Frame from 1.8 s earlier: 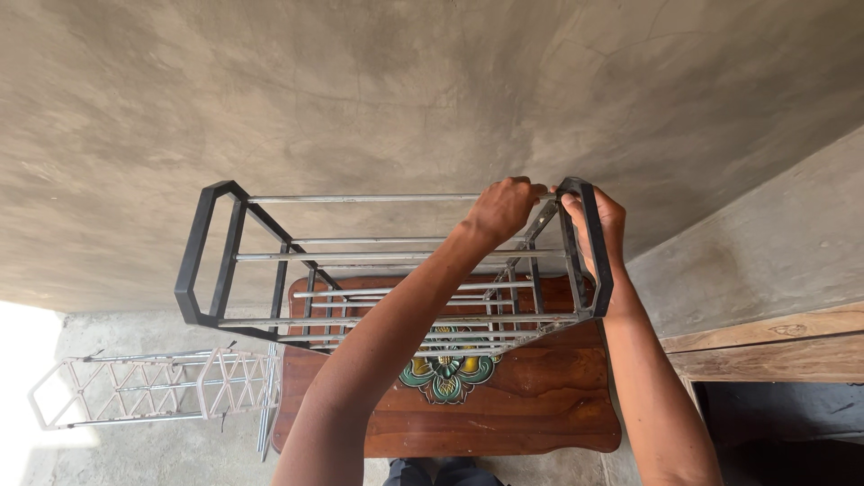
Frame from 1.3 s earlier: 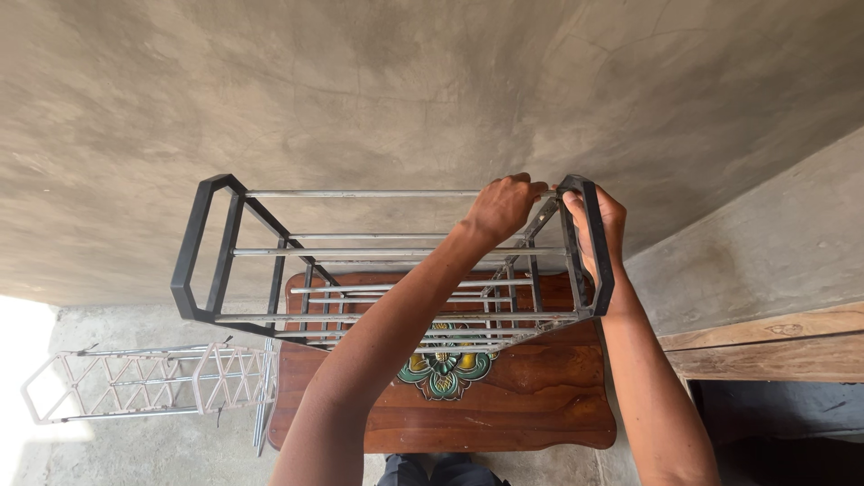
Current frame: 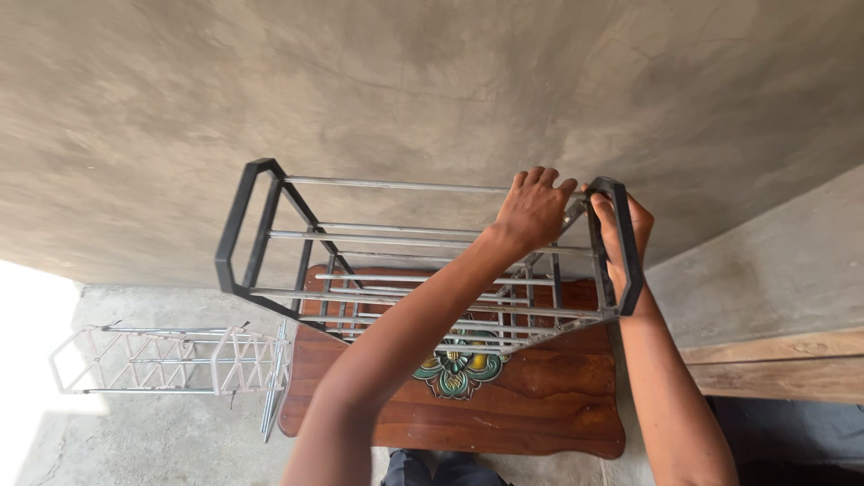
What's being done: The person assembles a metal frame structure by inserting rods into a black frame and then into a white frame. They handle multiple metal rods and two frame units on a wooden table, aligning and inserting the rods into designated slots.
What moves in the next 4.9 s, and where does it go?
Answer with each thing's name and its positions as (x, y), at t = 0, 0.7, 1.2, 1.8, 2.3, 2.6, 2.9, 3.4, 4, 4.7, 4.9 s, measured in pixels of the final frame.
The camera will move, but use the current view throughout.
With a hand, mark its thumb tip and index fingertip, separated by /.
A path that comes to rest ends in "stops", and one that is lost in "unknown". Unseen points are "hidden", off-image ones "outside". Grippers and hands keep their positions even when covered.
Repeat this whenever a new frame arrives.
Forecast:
black-sided metal rack: (429, 267) (412, 284) (402, 271) (402, 270) (403, 270) (403, 270) (404, 269) (404, 269) (412, 272) (403, 276) (420, 277)
left hand: (565, 210)/(575, 183) (145, 255)/(175, 227) (207, 271)/(227, 243) (201, 274)/(227, 245) (200, 275)/(228, 246) (199, 275)/(229, 247) (203, 277)/(231, 246) (230, 268)/(226, 241) (231, 260)/(232, 233) (245, 270)/(239, 244) (246, 271)/(240, 243)
right hand: (594, 199)/(589, 191) (706, 240)/(693, 212) (295, 315)/(277, 278) (295, 299)/(266, 285) (292, 300)/(266, 289) (292, 301)/(267, 291) (292, 301)/(266, 290) (289, 302)/(265, 293) (298, 301)/(270, 296) (644, 194)/(649, 156) (591, 203)/(583, 179)

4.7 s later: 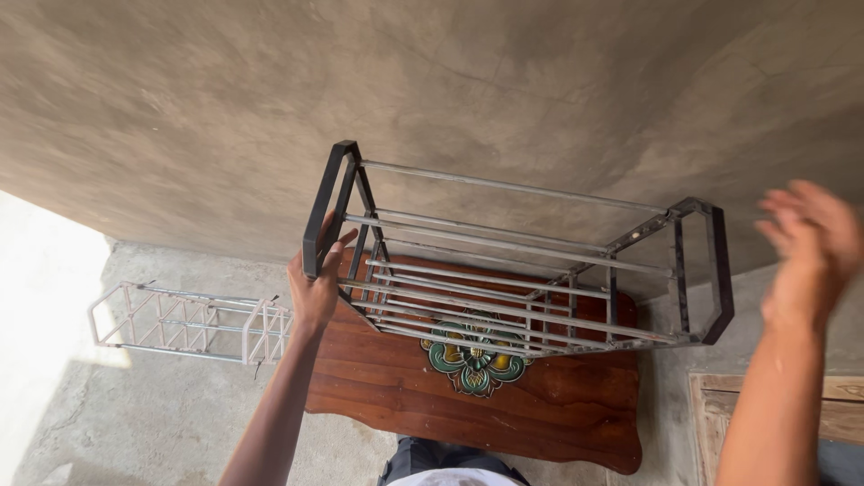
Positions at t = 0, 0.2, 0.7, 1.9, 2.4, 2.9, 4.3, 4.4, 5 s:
black-sided metal rack: (497, 270) (499, 272) (501, 273) (499, 275) (496, 268) (512, 274) (514, 265) stops
left hand: (340, 245)/(331, 217) (344, 246)/(335, 216) (343, 248)/(337, 220) (342, 250)/(338, 220) (328, 238)/(330, 210) (357, 251)/(350, 227) (368, 241)/(371, 249) stops
right hand: (794, 217)/(799, 178) (713, 219)/(698, 193) (714, 220)/(693, 190) (717, 220)/(693, 191) (719, 217)/(700, 193) (718, 212)/(697, 184) (449, 269)/(444, 260) stops

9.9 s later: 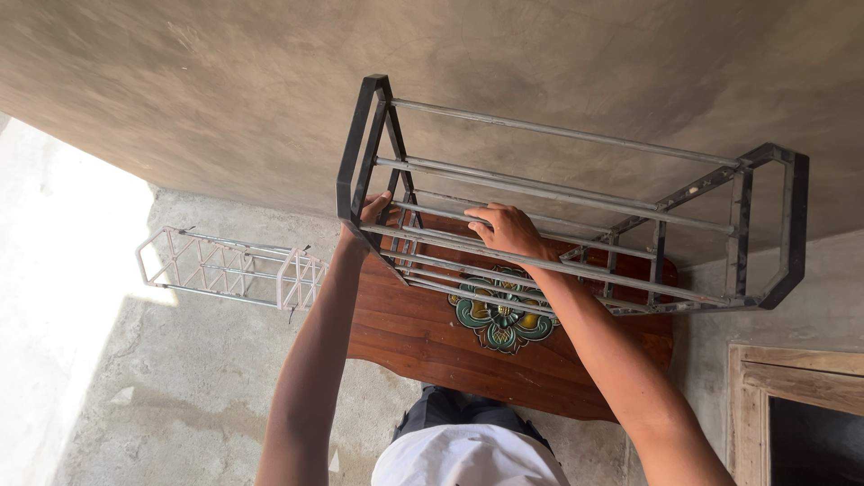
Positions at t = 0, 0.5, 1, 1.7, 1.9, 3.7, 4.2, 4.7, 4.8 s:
black-sided metal rack: (543, 223) (541, 223) (539, 220) (522, 222) (522, 222) (376, 304) (226, 409) (218, 407) (217, 408)
left hand: (387, 195)/(390, 199) (385, 196)/(388, 200) (383, 198)/(388, 204) (327, 186)/(344, 184) (266, 177)/(300, 159) outside outside outside outside
right hand: (471, 228)/(466, 214) (474, 231)/(474, 214) (484, 229)/(484, 217) (508, 273)/(514, 255) (672, 339)/(658, 333) (579, 231)/(563, 238) (291, 353)/(291, 349) (225, 378)/(230, 369) (220, 382)/(226, 372)

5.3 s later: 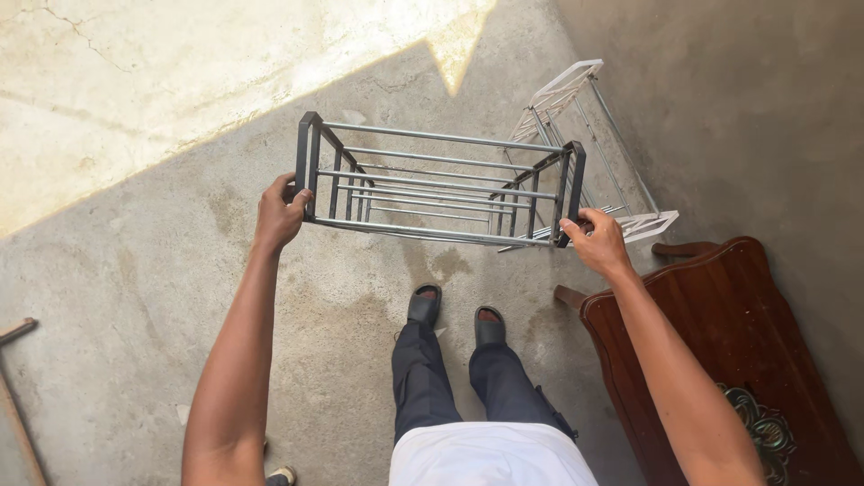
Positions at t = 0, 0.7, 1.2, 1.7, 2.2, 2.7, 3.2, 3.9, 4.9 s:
black-sided metal rack: (435, 189) (436, 188) (431, 195) (409, 200) (390, 166) stops
white-sided metal rack: (587, 155) (587, 155) (587, 155) (587, 155) (587, 155) (587, 155) (587, 155) (587, 155) (648, 120)
bundle of metal rods: (553, 232) (553, 232) (553, 232) (553, 232) (553, 232) (553, 232) (592, 244) (554, 238) (557, 258)
left hand: (307, 192)/(301, 176) (325, 157)/(320, 145) (329, 159)/(319, 147) (343, 157)/(310, 130) (527, 270)/(529, 261) (545, 264)/(541, 260) (531, 268)/(526, 263) (532, 266)/(522, 249) (531, 285)/(520, 288)
right hand: (564, 222)/(577, 217) (538, 202)/(547, 201) (539, 207)/(545, 210) (567, 265)/(569, 260) (553, 287)/(552, 287) (555, 252)/(560, 261) (552, 251)/(554, 262) (519, 262)/(515, 269) (680, 188)/(687, 178)

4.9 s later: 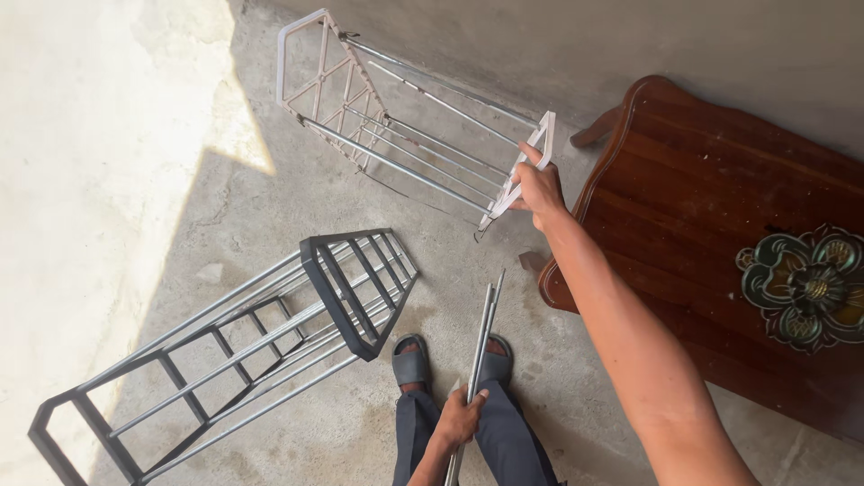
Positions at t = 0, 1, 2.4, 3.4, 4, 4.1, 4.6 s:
white-sided metal rack: (419, 135) outside outside outside outside stops
bundle of metal rods: (477, 371) (452, 380) outside outside outside outside (845, 463)
left hand: (487, 391)/(480, 403) outside outside outside outside outside outside
right hand: (519, 176)/(519, 143) outside outside outside outside outside outside

